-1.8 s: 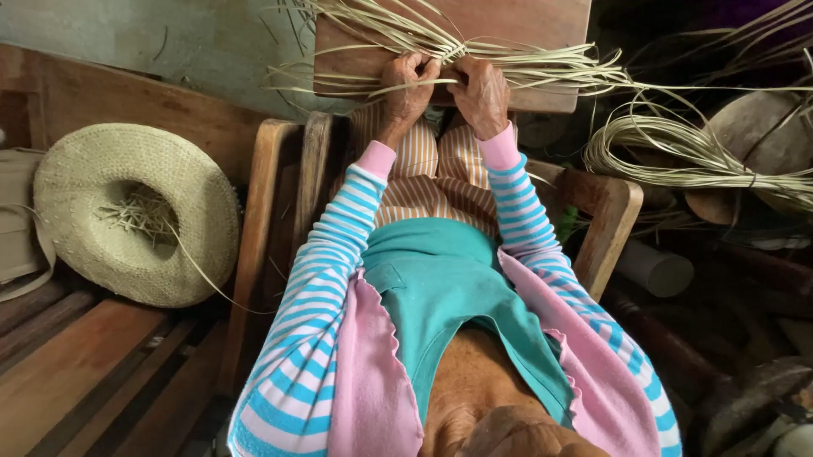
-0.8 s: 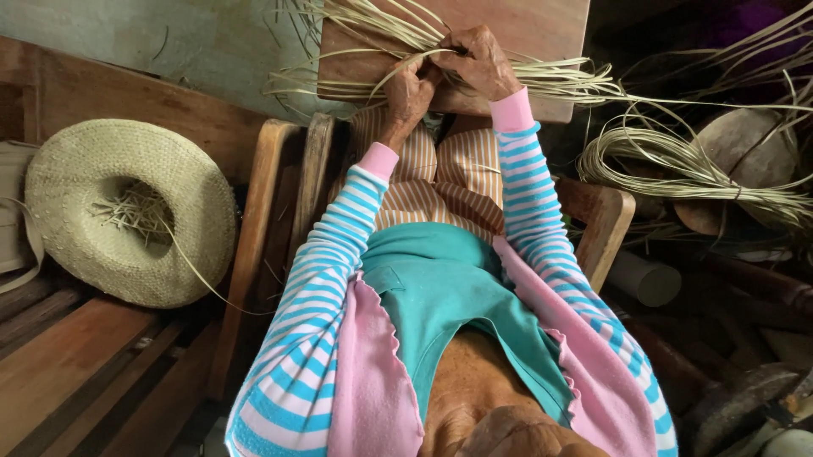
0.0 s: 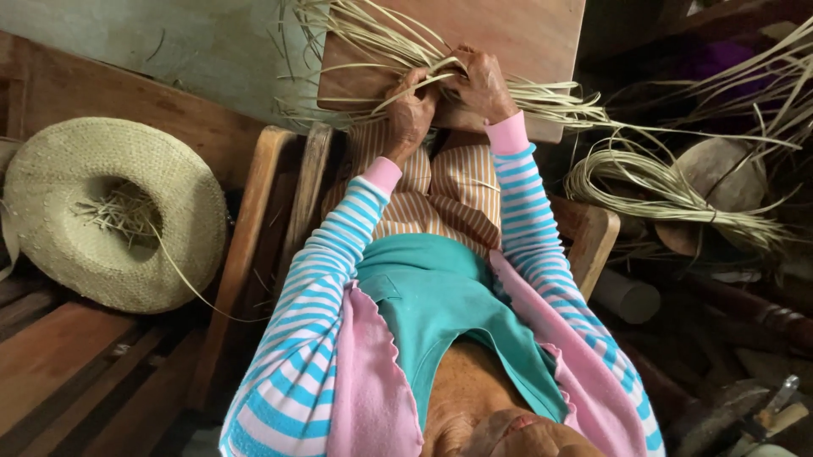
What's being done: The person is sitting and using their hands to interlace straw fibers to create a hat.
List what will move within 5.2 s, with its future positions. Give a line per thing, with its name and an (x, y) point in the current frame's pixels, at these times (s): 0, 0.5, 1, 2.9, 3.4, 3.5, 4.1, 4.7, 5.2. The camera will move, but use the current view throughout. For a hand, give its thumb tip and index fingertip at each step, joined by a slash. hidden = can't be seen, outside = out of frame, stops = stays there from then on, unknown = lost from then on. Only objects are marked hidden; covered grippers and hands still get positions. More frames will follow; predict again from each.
partly woven bunch of straw fibers: (442, 67) (442, 70) (449, 67) (453, 45) (452, 47) (454, 52) (457, 51) stops
left hand: (436, 83)/(431, 77) (426, 92)/(428, 88) (441, 76)/(428, 93) (452, 55)/(446, 52) (445, 66)/(441, 68) (450, 60)/(443, 69) (444, 65)/(448, 54) (442, 64)/(443, 68) (454, 54)/(448, 69)
right hand: (443, 74)/(447, 70) (436, 89)/(450, 83) (442, 94)/(447, 84) (463, 40)/(465, 43) (445, 51)/(458, 57) (447, 45)/(460, 49) (461, 59)/(458, 40) (455, 78)/(455, 57) (477, 44)/(483, 42)

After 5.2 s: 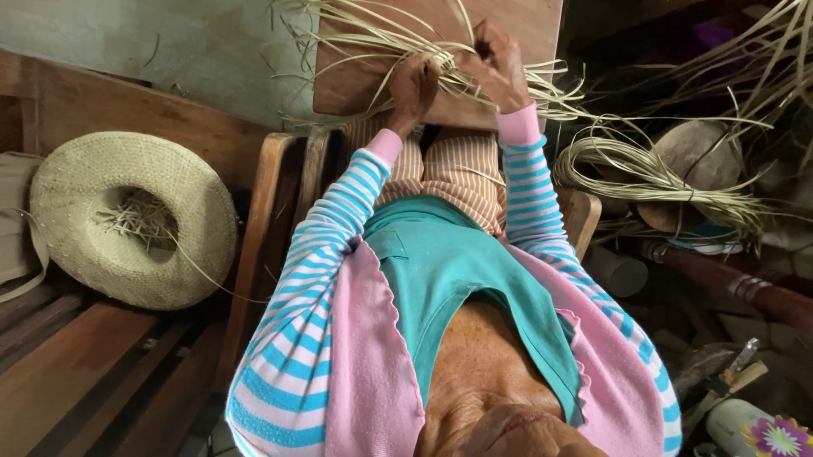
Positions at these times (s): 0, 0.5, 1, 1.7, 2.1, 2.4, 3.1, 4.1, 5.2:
left hand: (438, 61)/(434, 72) (433, 69)/(432, 71) (431, 70)/(428, 80) (427, 74)/(434, 64) (436, 68)/(438, 70) (439, 75)/(437, 65) (437, 68)/(438, 59) (442, 60)/(437, 69) (440, 70)/(437, 67)
right hand: (457, 55)/(463, 52) (458, 78)/(451, 70) (460, 75)/(468, 81) (451, 56)/(453, 68) (437, 63)/(443, 59) (454, 66)/(443, 51) (448, 70)/(447, 57) (460, 65)/(466, 63) (460, 90)/(466, 90)

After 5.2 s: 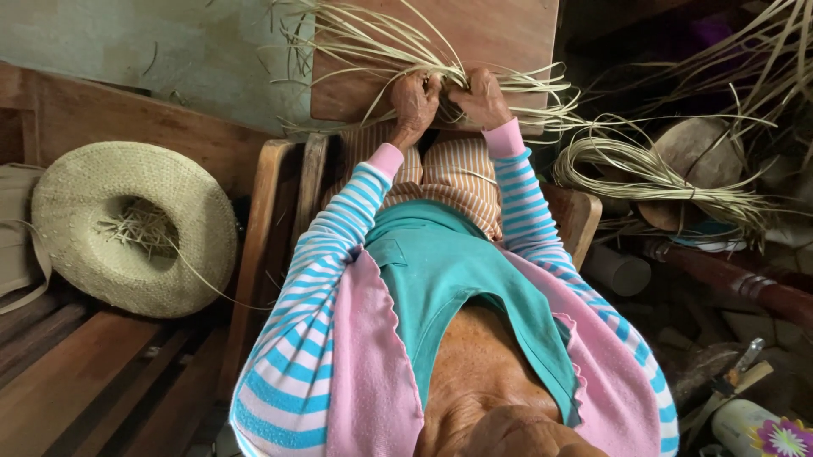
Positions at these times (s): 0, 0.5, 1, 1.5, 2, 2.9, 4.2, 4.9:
partly woven bunch of straw fibers: (448, 76) (439, 62) (441, 65) stops
left hand: (434, 75)/(432, 72) (429, 75)/(433, 74) (427, 92)/(434, 66) (433, 83)/(431, 68) (434, 83)/(436, 69) (438, 75)/(434, 74) (443, 75)/(430, 82) (427, 88)/(429, 69)
right hand: (454, 95)/(461, 94) (439, 69)/(462, 80) (447, 70)/(444, 58) (442, 74)/(447, 50) (443, 78)/(450, 71) (454, 81)/(460, 85) (445, 72)/(455, 61) (447, 74)/(447, 65)

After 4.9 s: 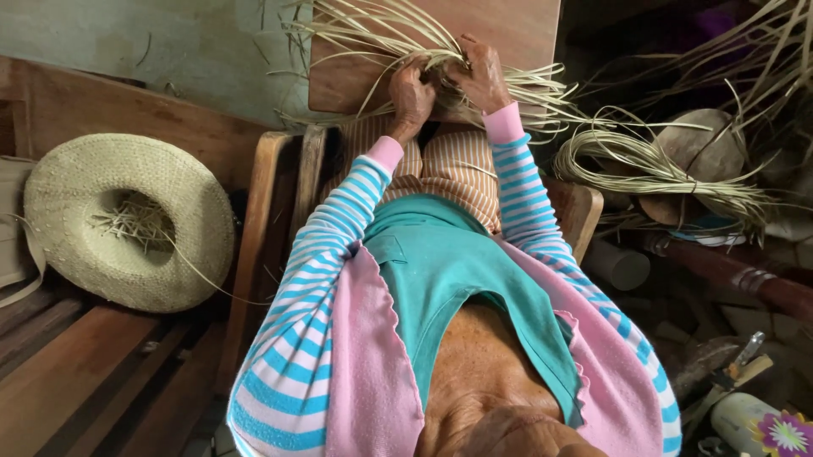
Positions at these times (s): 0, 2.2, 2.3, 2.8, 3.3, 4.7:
left hand: (428, 78)/(431, 58) (448, 63)/(435, 59) (445, 62)/(432, 60) (441, 65)/(435, 68) (431, 83)/(433, 64) (436, 71)/(436, 68)
right hand: (449, 63)/(449, 54) (442, 65)/(466, 48) (448, 56)/(459, 48) (445, 69)/(451, 63) (452, 68)/(450, 59) (461, 83)/(471, 86)

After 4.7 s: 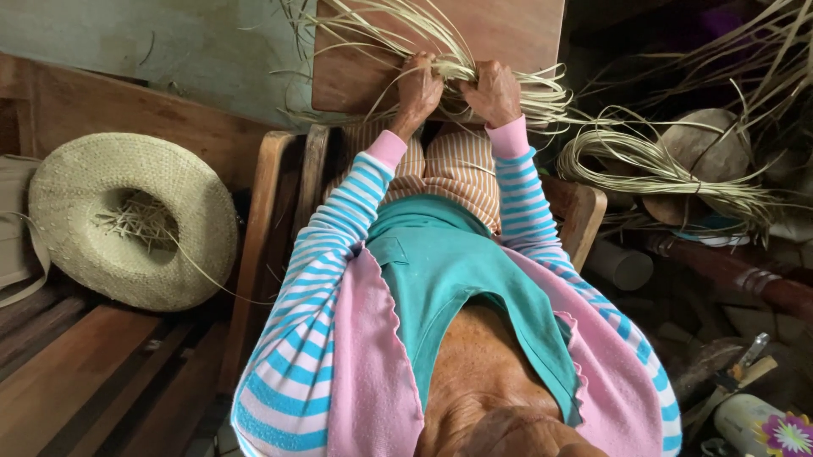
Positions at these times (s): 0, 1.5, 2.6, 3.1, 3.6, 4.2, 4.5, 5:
partly woven bunch of straw fibers: (453, 69) (451, 60) (450, 60) (453, 69) (459, 68) (446, 67) (448, 63) (454, 47)
right hand: (462, 81)/(473, 85) (470, 58)/(465, 65) (464, 70)/(473, 61) (454, 77)/(461, 64) (472, 69)/(477, 62) (657, 55)/outside (467, 146)/(462, 111) (440, 100)/(466, 48)

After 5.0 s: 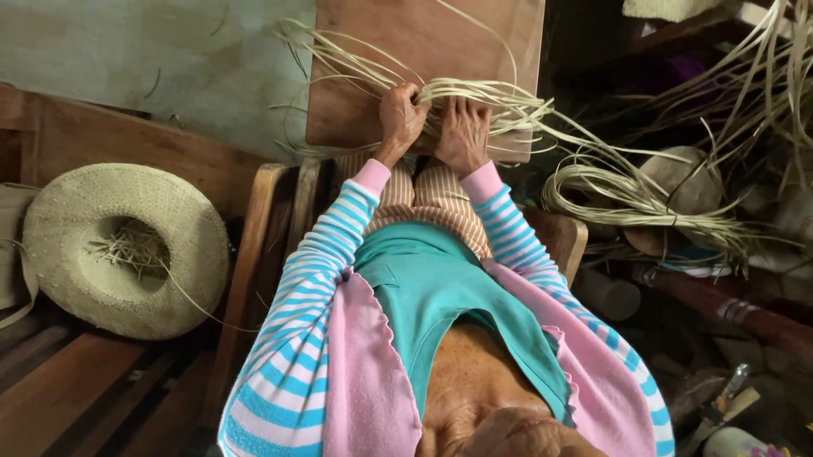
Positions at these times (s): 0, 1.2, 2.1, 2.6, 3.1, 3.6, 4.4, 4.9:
partly woven bunch of straw fibers: (440, 91) (450, 92) (458, 111) (463, 105) (460, 107) (460, 106) (454, 109) (454, 110)
right hand: (427, 138)/(450, 93) (467, 106)/(466, 83) (469, 127)/(463, 122) (470, 121)/(464, 109) (475, 123)/(464, 115) (493, 116)/(466, 121) (466, 122)/(466, 117) (468, 123)/(464, 114)

